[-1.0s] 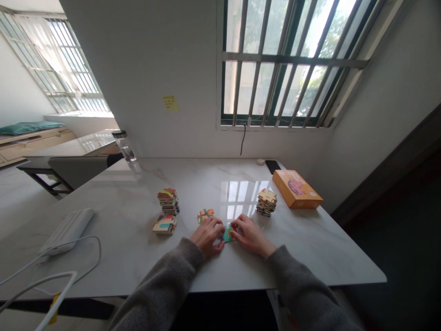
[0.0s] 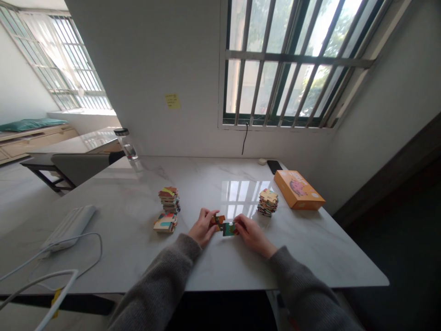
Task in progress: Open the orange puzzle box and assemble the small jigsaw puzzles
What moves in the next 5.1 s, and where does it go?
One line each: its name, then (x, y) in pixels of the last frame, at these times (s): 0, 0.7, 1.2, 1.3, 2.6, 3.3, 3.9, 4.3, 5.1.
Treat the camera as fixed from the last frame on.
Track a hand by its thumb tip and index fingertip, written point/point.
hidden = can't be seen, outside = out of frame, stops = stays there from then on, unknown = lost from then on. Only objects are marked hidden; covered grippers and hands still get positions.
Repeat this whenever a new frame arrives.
green jigsaw piece: (229, 229) (222, 227) (211, 229) (189, 223) (164, 220) stops
tall jigsaw stack with cream top: (268, 202) (268, 202) (268, 202) (268, 202) (268, 202) (268, 202) (270, 201) (276, 200) (280, 199)
left hand: (214, 226)/(218, 211) (218, 234)/(225, 222) (204, 225)/(207, 215) (184, 220)/(187, 208) (181, 224)/(186, 224) (204, 234)/(211, 232) (204, 234)/(211, 231) (205, 235)/(211, 232) (209, 239)/(213, 224)
right hand: (236, 224)/(235, 226) (228, 229)/(226, 221) (229, 226)/(226, 217) (229, 226)/(227, 217) (237, 230)/(229, 228) (240, 225)/(243, 211) (244, 218)/(247, 207) (251, 215)/(253, 205) (251, 216)/(253, 206)

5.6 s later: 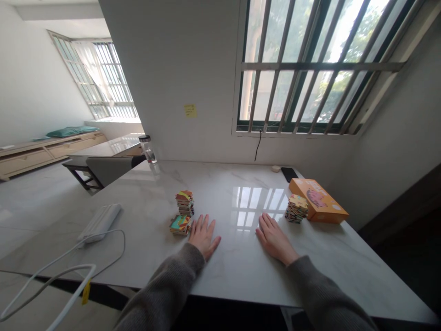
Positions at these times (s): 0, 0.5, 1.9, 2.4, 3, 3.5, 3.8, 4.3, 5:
green jigsaw piece: (181, 222) (174, 224) (173, 224) (173, 224) (173, 224) (192, 224) (226, 225) (232, 228) (231, 239)
short stack of jigsaw pieces: (181, 227) (175, 228) (173, 229) (173, 229) (176, 228) (193, 229) (226, 230) (232, 232) (234, 232)
right hand: (258, 230)/(259, 218) (256, 233)/(257, 220) (257, 233)/(257, 221) (255, 237)/(255, 224) (253, 241)/(252, 227) (254, 240)/(251, 227) (248, 236)/(244, 225) (237, 233)/(235, 220) (240, 241)/(234, 220)

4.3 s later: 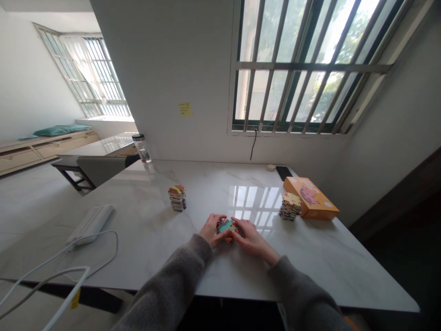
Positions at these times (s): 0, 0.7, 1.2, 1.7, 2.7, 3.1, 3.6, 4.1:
green jigsaw piece: (227, 226) (226, 237) (230, 241) (232, 245) (235, 240) (236, 238) (232, 231) (234, 234)
short stack of jigsaw pieces: (227, 231) (230, 231) (228, 235) (232, 247) stops
left hand: (230, 230)/(227, 218) (233, 245)/(228, 217) (228, 240)/(231, 224) (231, 234)/(232, 229) (227, 235)/(231, 226) (228, 237)/(232, 228) (225, 223)/(226, 218) (234, 245)/(234, 225)
right hand: (232, 232)/(230, 219) (235, 239)/(229, 218) (237, 240)/(230, 221) (236, 234)/(231, 235) (241, 250)/(242, 247) (242, 247)/(244, 244) (241, 240)/(240, 234) (239, 230)/(239, 215)

